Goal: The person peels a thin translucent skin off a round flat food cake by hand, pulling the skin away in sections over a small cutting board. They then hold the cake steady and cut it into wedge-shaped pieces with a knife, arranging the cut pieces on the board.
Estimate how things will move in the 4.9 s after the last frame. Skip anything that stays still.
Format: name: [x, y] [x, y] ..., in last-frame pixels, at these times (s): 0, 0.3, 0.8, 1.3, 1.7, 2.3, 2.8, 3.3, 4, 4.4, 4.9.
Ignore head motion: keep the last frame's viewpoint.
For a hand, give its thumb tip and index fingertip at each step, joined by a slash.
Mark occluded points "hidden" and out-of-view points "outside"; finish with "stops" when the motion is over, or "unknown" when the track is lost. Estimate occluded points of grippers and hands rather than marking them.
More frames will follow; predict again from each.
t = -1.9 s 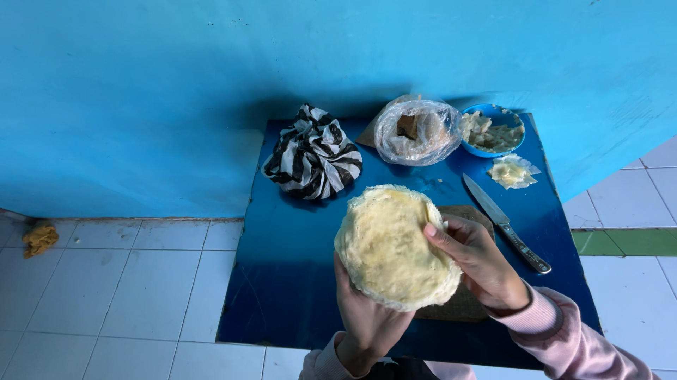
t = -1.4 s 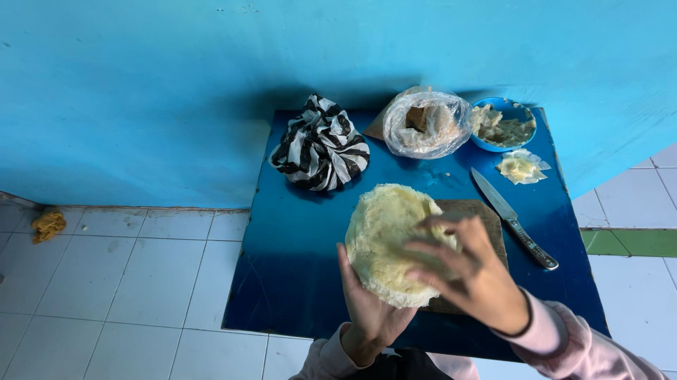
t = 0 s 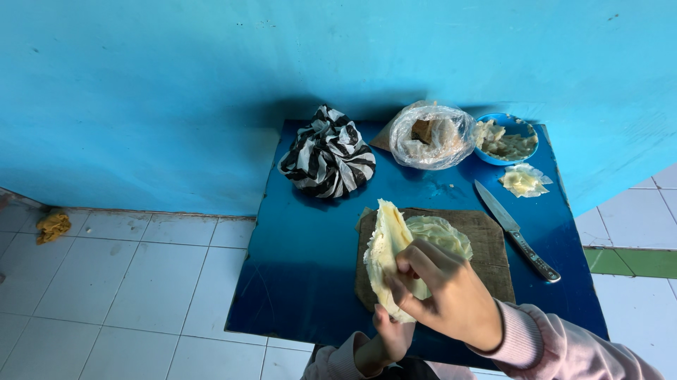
stack of round pale yellow wrappers: [387, 256] [387, 255] [382, 260] [380, 262] [374, 267] [377, 264] [383, 267] [348, 264] [331, 259] [335, 260] [373, 257]
thin translucent wrapper sheet: hidden hidden hidden [396, 253] [397, 255] [412, 230] [434, 225] [517, 195] [432, 251] [432, 248] [452, 233]
left hand: [375, 302]/[409, 260] [389, 299]/[410, 260] [375, 283]/[392, 250] [374, 292]/[387, 257] [361, 296]/[375, 253] [355, 291]/[374, 249] [352, 297]/[367, 261] [315, 306]/[323, 262] [300, 298]/[308, 260] [303, 297]/[311, 260] [326, 285]/[350, 247]
right hand: [395, 288]/[408, 274] [396, 287]/[405, 273] [411, 246]/[397, 256] [398, 246]/[404, 239] [399, 236]/[401, 233] [429, 201]/[425, 206] [456, 185]/[450, 189] [514, 162]/[510, 164] [417, 264]/[407, 250] [406, 284]/[406, 260] [441, 247]/[436, 228]

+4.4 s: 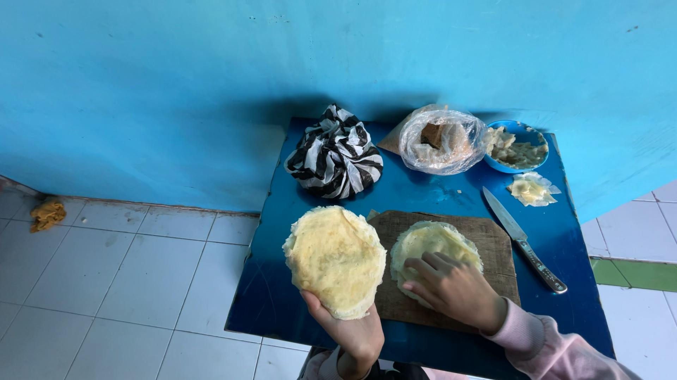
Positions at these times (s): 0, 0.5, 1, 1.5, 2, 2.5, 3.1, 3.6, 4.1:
stack of round pale yellow wrappers: [336, 261] [375, 259] [398, 251] [396, 248] [389, 244] [385, 242] [391, 241] [399, 271] [417, 270]
thin translucent wrapper sheet: [436, 253] [459, 240] stops
thin translucent wrapper sheet: hidden hidden hidden hidden hidden hidden hidden [401, 241] [437, 243]
left hand: [302, 297]/[312, 260] [326, 286]/[352, 248] [351, 264]/[393, 237] [354, 261]/[394, 234] [354, 269]/[391, 238] [370, 276]/[395, 245] [390, 274]/[408, 250] [386, 271]/[405, 244] [387, 276]/[407, 250]
right hand: [406, 287]/[407, 264] [444, 252]/[440, 233] [424, 313]/[416, 287] [418, 311]/[415, 289] [406, 300]/[408, 280] [407, 285]/[406, 272] [404, 269]/[410, 260] [414, 247]/[421, 238] [440, 201]/[439, 194]

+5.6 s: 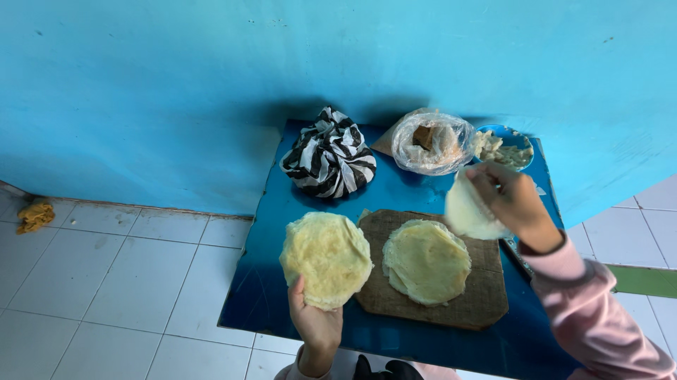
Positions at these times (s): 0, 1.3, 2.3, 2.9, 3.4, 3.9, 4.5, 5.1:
stack of round pale yellow wrappers: [326, 259] [369, 250] [383, 248] [379, 247] stops
thin translucent wrapper sheet: [473, 208] [431, 247] stops
left hand: [296, 278]/[308, 255] [321, 267]/[348, 239] [369, 291]/[396, 264] [374, 306]/[391, 291] [367, 295]/[393, 273] [366, 286]/[394, 269] [362, 285]/[390, 269] [361, 278]/[383, 254]
right hand: [473, 177]/[471, 175] [433, 254]/[433, 220] [389, 302]/[391, 285] [379, 310]/[386, 283] [383, 303]/[386, 281] [387, 294]/[380, 275] [385, 284]/[386, 272] [379, 275]/[382, 267]

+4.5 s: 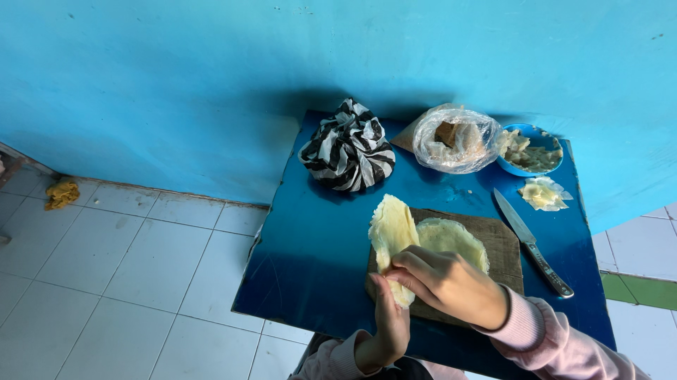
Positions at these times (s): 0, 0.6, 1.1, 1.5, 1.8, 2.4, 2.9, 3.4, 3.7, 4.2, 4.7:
stack of round pale yellow wrappers: [392, 241] [390, 243] [411, 249] [408, 228] [404, 224] [419, 238] [415, 240] [418, 242] [413, 240] [412, 257] [408, 261]
left hand: [373, 280]/[402, 265] [372, 273]/[396, 250] [338, 245]/[392, 229] [332, 231]/[387, 217] [364, 232]/[390, 219] [377, 238]/[408, 219] [378, 254]/[423, 232] [391, 260]/[430, 241] [426, 274]/[429, 244] [419, 273]/[425, 245] [411, 274]/[418, 252]
right hand: [397, 280]/[399, 268] [392, 271]/[394, 264] [455, 216]/[436, 202] [455, 220]/[442, 215] [445, 245]/[434, 227] [462, 257]/[471, 243] [413, 297]/[419, 271] [422, 284]/[416, 268] [426, 282]/[416, 266] [434, 263]/[424, 251] [438, 243]/[433, 229]

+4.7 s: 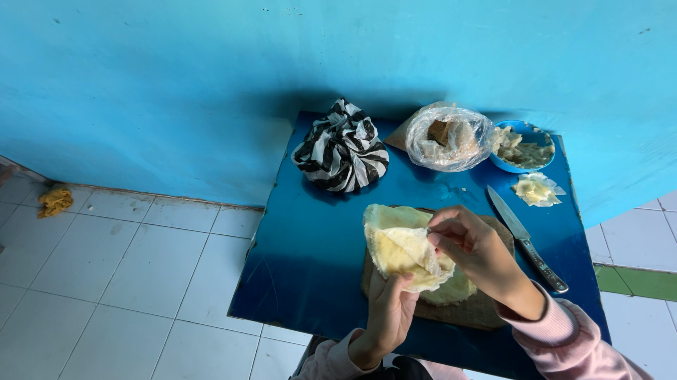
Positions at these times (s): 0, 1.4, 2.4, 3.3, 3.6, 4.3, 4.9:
stack of round pale yellow wrappers: [404, 260] [412, 253] [418, 265] [427, 286] [399, 268] [389, 264] [383, 269]
thin translucent wrapper sheet: [407, 230] [427, 207] [508, 172] [414, 233] [425, 253] [424, 244] [420, 246]
left hand: [408, 272]/[415, 250] [411, 282]/[410, 259] [399, 295]/[399, 266] [424, 265]/[422, 247] [422, 269]/[420, 250] [412, 270]/[421, 255] [402, 279]/[411, 258]
right hand: [434, 241]/[429, 227] [458, 192]/[445, 195] [556, 126]/[541, 127] [441, 264]/[430, 236] [451, 266]/[436, 254] [430, 302]/[421, 280] [440, 304]/[436, 286]

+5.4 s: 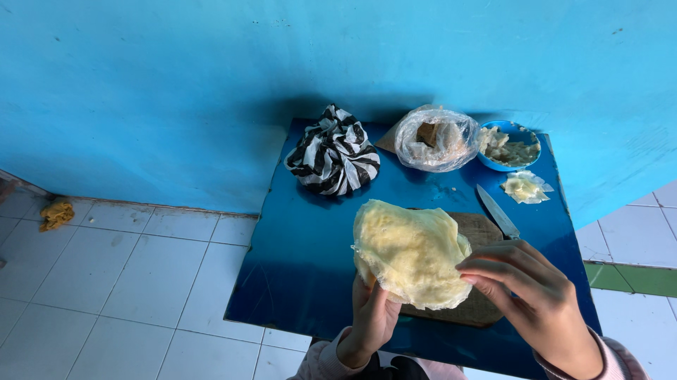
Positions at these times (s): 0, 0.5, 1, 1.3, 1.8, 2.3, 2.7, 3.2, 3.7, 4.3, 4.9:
stack of round pale yellow wrappers: [367, 266] [369, 270] [407, 271] [397, 268] [398, 257] [412, 307] [385, 261] [379, 260] [383, 254] [382, 254] [381, 270]
thin translucent wrapper sheet: [414, 253] [404, 249] [449, 221] [479, 209] [469, 223] [456, 267] [423, 264] [410, 252] [410, 251] [407, 252] [409, 264]
left hand: [386, 275]/[389, 246] [399, 280]/[395, 259] [386, 267]/[397, 263] [374, 264]/[360, 240] [382, 255]/[391, 237] [404, 267]/[425, 267] [404, 268]/[409, 280] [404, 266]/[408, 278] [406, 268]/[409, 280] [409, 265]/[407, 268] [405, 258]/[401, 262]
right hand: [469, 289]/[468, 268] [418, 308]/[421, 268] [476, 195]/[462, 189] [491, 178]/[477, 173] [486, 192]/[470, 187] [451, 211]/[438, 206] [428, 239]/[433, 222] [434, 284]/[439, 267] [427, 279]/[431, 263] [424, 271]/[419, 257] [416, 261]/[405, 242]

